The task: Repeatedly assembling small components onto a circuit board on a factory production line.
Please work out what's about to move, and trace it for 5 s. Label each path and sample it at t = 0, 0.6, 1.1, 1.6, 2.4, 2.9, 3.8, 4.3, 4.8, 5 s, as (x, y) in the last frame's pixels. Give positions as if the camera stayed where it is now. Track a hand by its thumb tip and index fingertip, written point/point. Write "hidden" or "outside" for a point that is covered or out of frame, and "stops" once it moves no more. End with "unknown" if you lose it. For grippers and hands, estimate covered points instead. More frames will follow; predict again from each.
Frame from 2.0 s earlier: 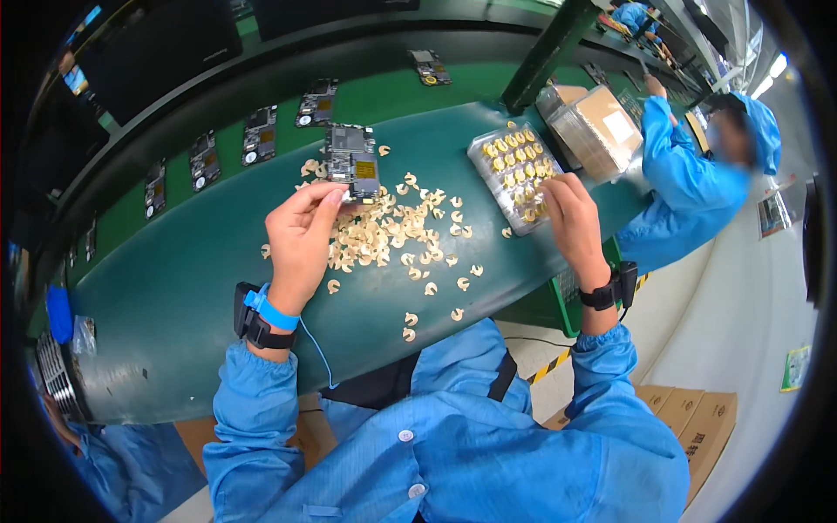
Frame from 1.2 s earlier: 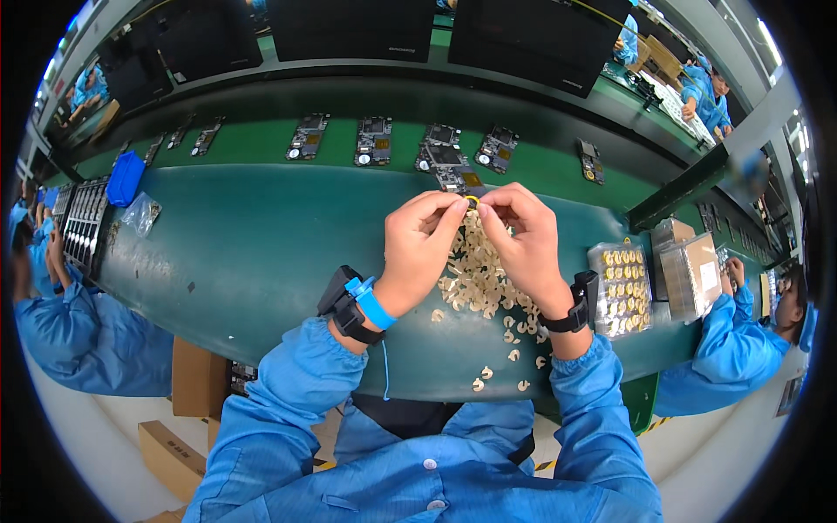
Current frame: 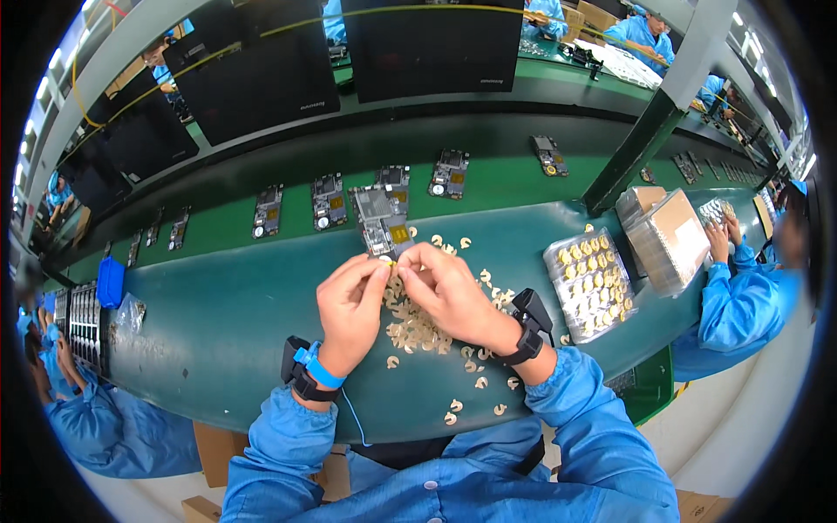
black circuit board: (382, 222) (390, 234) (400, 239) (395, 231) (396, 234) (425, 252) (418, 247) stops
left hand: (383, 271)/(385, 262) (391, 269)/(396, 261) (394, 271)/(404, 266) (399, 273)/(406, 262) (395, 272)/(401, 255) (390, 268)/(402, 246) stops
right hand: (405, 275)/(406, 271) (411, 273)/(414, 259) (422, 273)/(415, 264) (417, 267)/(420, 261) (420, 257)/(419, 259) (421, 265)/(424, 262) (414, 266)/(421, 267) stops

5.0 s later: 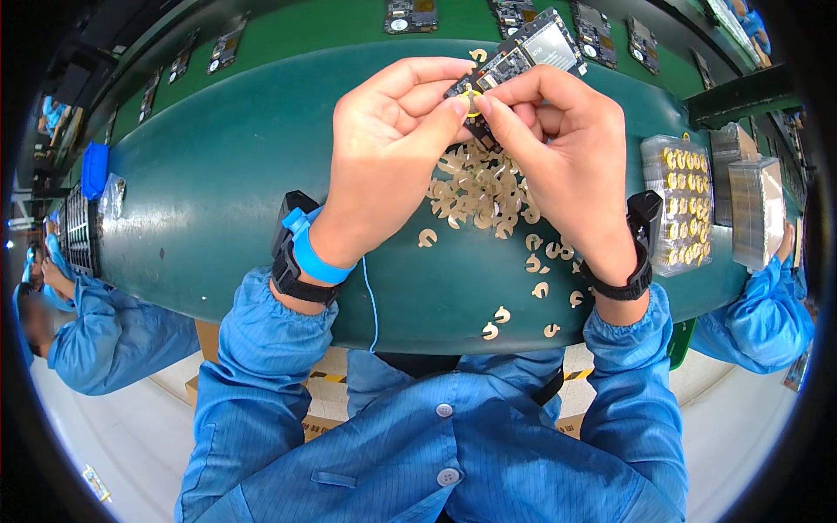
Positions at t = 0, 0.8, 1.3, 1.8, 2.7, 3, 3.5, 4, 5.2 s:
black circuit board: (518, 72) (517, 72) (519, 63) (505, 59) (490, 49) (503, 48) outside stops
black circuit board: (514, 14) (514, 14) (514, 14) (514, 14) (514, 14) (514, 14) (569, 11) (598, 11) (534, 103)
small yellow-rimmed disc: (471, 105) (470, 107) (468, 102) (457, 100) (447, 86) (464, 85) (466, 6) stops
left hand: (462, 100)/(469, 63) (461, 104)/(468, 68) (458, 101)/(467, 65) (448, 95)/(456, 60) (440, 85)/(444, 51) (443, 85)/(438, 51) (428, 79)/(419, 36) (485, 117)/(494, 107) (492, 126)/(511, 128)
right hand: (489, 110)/(500, 108) (488, 110)/(495, 106) (492, 106)/(497, 99) (495, 111)/(471, 82) (519, 84)/(527, 73) (495, 79)/(486, 79) outside (605, 32)/(616, 30) (673, 174)/(674, 166)

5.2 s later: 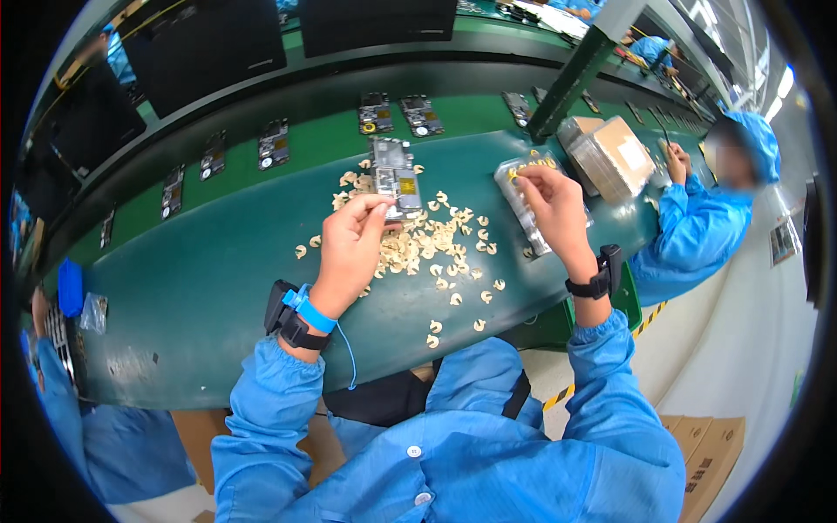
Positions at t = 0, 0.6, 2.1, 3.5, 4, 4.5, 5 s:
black circuit board: (395, 178) (352, 156) (375, 162) (388, 152) (388, 154) (389, 159) (384, 163)
small yellow-rimmed disc: (515, 174) (355, 187) (376, 186) (375, 187) (375, 190) (373, 193) (369, 195)
left hand: (383, 205)/(396, 203) (367, 196)/(368, 190) (369, 202)/(373, 197) (363, 192)/(367, 172) (367, 196)/(369, 172) stops
right hand: (519, 182)/(520, 178) (383, 189)/(381, 190) (393, 193)/(395, 183) (388, 195)/(386, 196) (387, 198)/(389, 199) (387, 201)/(392, 202) (390, 208)/(382, 196)

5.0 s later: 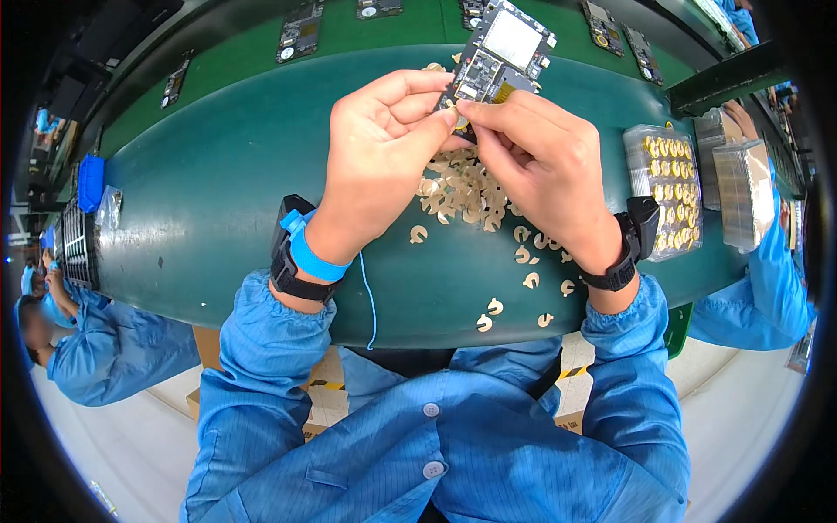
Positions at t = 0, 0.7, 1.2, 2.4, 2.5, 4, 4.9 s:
black circuit board: (498, 65) (489, 55) outside (662, 54) stops
black circuit board: (473, 12) (473, 12) (473, 12) (487, 50) (487, 49) (447, 56) (469, 66)
small yellow-rimmed disc: (459, 115) (456, 105) hidden (635, 38) stops
small yellow-rimmed disc: hidden hidden hidden (666, 145) (666, 145) (472, 108) (465, 106)
left hand: (452, 110)/(460, 77) (453, 106)/(454, 76) (468, 111)/(473, 98) (453, 96)/(465, 86) (452, 94)/(465, 82) (452, 111)/(457, 102) (449, 96)/(463, 101)
right hand: (483, 131)/(476, 112) (487, 97)/(497, 100) outside/(619, 10) (625, 128)/(636, 120) (643, 139)/(655, 131) (485, 124)/(488, 117) (496, 123)/(504, 111)

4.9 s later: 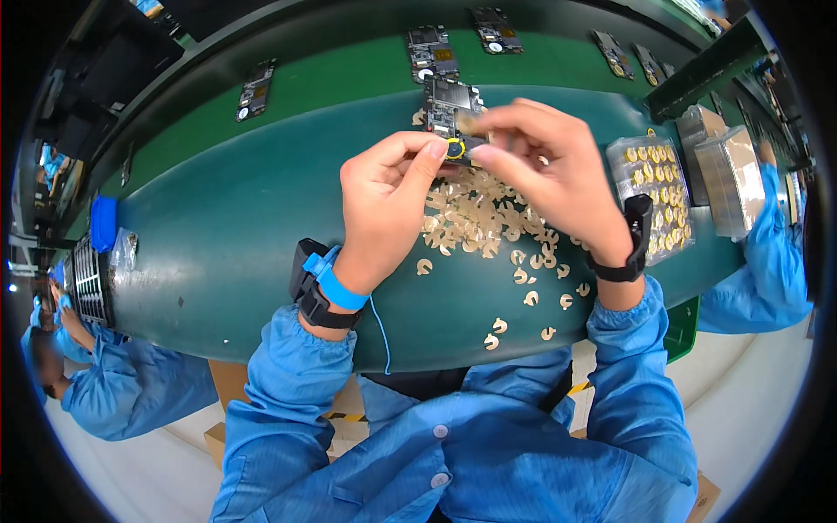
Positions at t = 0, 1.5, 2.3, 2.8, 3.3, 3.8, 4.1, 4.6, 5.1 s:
black circuit board: (452, 115) (460, 100) (489, 121) (488, 123) (485, 128) (477, 128) (477, 119) (468, 107) (472, 38)
small yellow-rimmed disc: (454, 149) (465, 146) (451, 164) (451, 167) (442, 173) (432, 177) (424, 186) (406, 178) (440, 71)
left hand: (439, 142)/(452, 143) (428, 142)/(427, 97) (443, 148)/(455, 124) (446, 150)/(457, 124) (453, 156)/(455, 121) (450, 151)/(452, 120) (447, 148)/(447, 121) (439, 137)/(437, 117) (425, 123)/(424, 109)
right hand: (482, 161)/(489, 149) (490, 142)/(489, 141) (477, 154)/(481, 156) (478, 155)/(484, 161) (477, 160)/(487, 163) (473, 157)/(481, 160) (478, 147)/(486, 150) (484, 113)/(482, 134) (480, 39)/(485, 62)

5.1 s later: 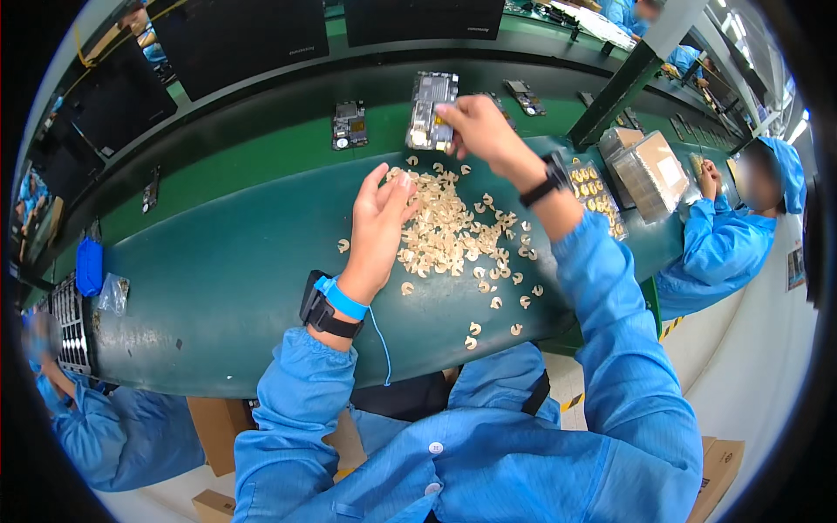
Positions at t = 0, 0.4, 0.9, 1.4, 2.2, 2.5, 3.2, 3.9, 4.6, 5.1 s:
black circuit board: (432, 111) (464, 109) stops
black circuit board: (524, 97) (519, 88) (513, 77) (434, 171) (433, 169) (401, 149) (395, 160) (394, 159) (413, 168) (415, 164)
small yellow-rimmed disc: (418, 137) (492, 121) stops
small yellow-rimmed disc: hidden hidden hidden hidden (507, 180) (422, 186) (423, 196) (413, 186) (421, 196) (435, 187)
left hand: (400, 178)/(395, 168) (413, 189)/(416, 183) (417, 198)/(424, 196) (428, 199)/(437, 195) (432, 209)/(440, 205) (425, 197)/(427, 190) (414, 195)/(417, 193) (409, 192)/(412, 190) (412, 190)/(423, 195) (406, 186)/(404, 159)
right hand: (435, 110)/(439, 128) (503, 92)/(521, 87) (516, 86)/(521, 83) (523, 169)/(532, 157) (521, 180)/(518, 178) (437, 190)/(431, 175) (436, 203)/(436, 198) (457, 192)/(465, 194) (438, 200)/(438, 188) (444, 185)/(442, 185)

